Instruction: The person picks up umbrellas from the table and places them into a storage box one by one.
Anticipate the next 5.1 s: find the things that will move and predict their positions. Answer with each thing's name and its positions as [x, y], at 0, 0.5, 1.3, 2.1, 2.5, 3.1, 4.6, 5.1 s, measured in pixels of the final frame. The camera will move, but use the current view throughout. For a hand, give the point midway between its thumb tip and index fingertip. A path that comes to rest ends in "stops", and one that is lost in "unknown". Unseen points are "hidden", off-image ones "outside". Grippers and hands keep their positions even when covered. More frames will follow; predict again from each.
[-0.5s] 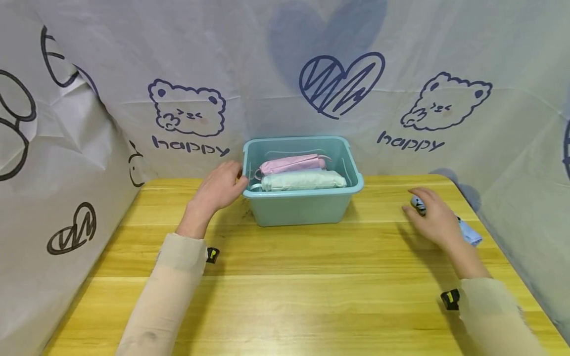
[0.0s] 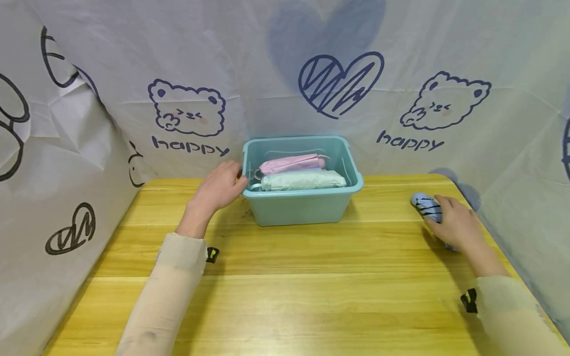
blue folded umbrella with black stripes: [442, 220] [440, 220] [439, 218] [424, 197] [413, 180] [388, 155] [313, 158] [300, 162]
right hand: [422, 205] [430, 212] [428, 211] [414, 193] [405, 179] [382, 157] [310, 158] [298, 162]

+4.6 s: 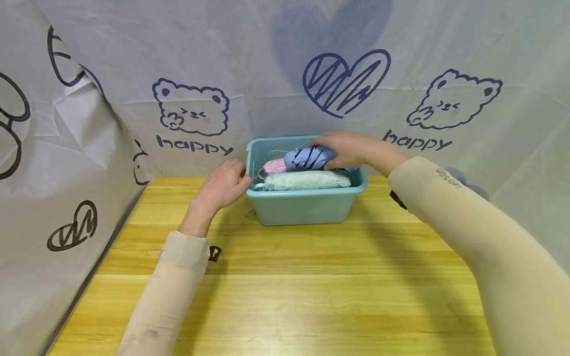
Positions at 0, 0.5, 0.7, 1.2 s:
blue folded umbrella with black stripes: [317, 158] [304, 162] [302, 162] hidden
right hand: [314, 158] [302, 162] [300, 162] unknown

